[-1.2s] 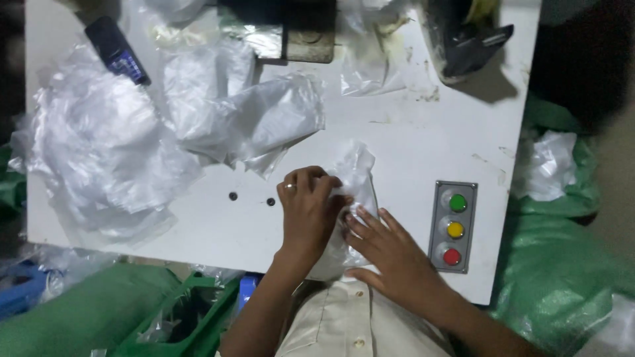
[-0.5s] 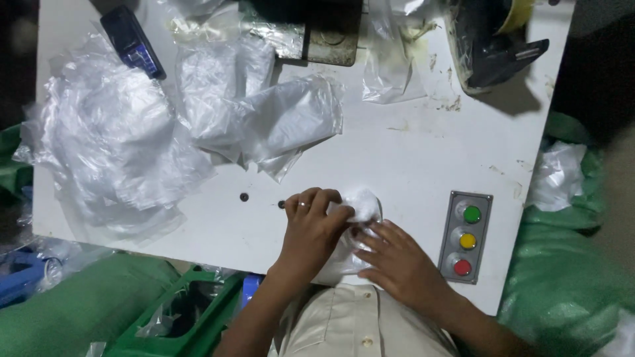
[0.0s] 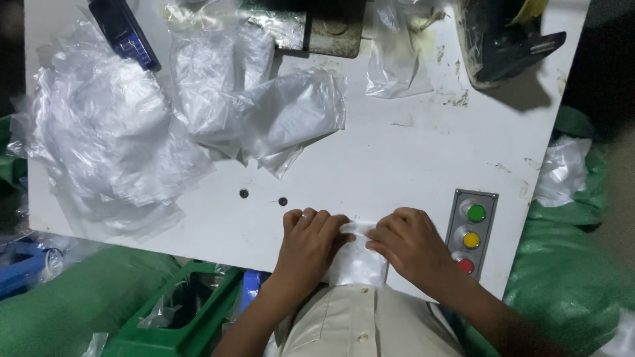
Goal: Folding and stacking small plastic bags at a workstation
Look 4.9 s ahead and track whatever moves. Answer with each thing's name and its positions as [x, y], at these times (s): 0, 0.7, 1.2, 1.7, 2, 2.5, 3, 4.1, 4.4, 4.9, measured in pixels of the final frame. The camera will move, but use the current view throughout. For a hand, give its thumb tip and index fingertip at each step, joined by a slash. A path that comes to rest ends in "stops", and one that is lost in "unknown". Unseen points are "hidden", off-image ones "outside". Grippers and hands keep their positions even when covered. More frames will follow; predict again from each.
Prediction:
small folded white plastic packet: [357, 256] [361, 214] [400, 214] [608, 239] hidden hidden hidden hidden hidden hidden
bunch of frosted white plastic bags: outside outside outside outside outside outside outside [367, 292] [384, 256] [393, 238]
stack of shiny translucent plastic bags: outside outside outside outside outside outside [465, 79] [331, 194] stops
left hand: [350, 231]/[343, 223] [368, 245]/[362, 251] [410, 250]/[409, 258] [416, 217]/[421, 205] [204, 82]/[215, 81] outside [123, 43]/[54, 12] [348, 302]/[335, 325] [354, 310]/[338, 256] [198, 212]/[202, 209]
right hand: [369, 245]/[366, 233] [527, 13]/[525, 35] [445, 219]/[445, 229] [599, 244]/[629, 243] [584, 206]/[592, 197] outside [471, 118]/[528, 99] outside/[356, 296] [390, 280]/[396, 246] [372, 257]/[383, 228]

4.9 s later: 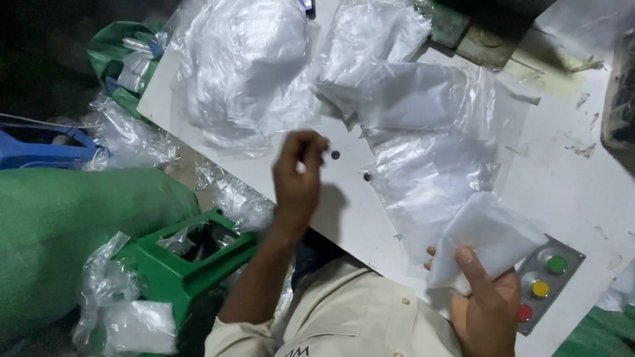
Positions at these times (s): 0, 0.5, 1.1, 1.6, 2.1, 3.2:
bunch of frosted white plastic bags: [484, 243] [477, 248] [438, 236] [408, 249] [372, 194] [366, 243]
small clear plastic bag: hidden [300, 98] [403, 226] [375, 211] [362, 192] [367, 232]
left hand: [318, 143]/[321, 142] [313, 122]/[316, 113] [385, 212]/[387, 222] [405, 226]/[398, 217] [367, 209]/[364, 192] [359, 236]/[358, 223]
right hand: [463, 249]/[472, 231] [473, 247]/[484, 227] [436, 236]/[450, 217] [404, 221]/[418, 192] [410, 197]/[406, 180] [370, 248]/[385, 194]

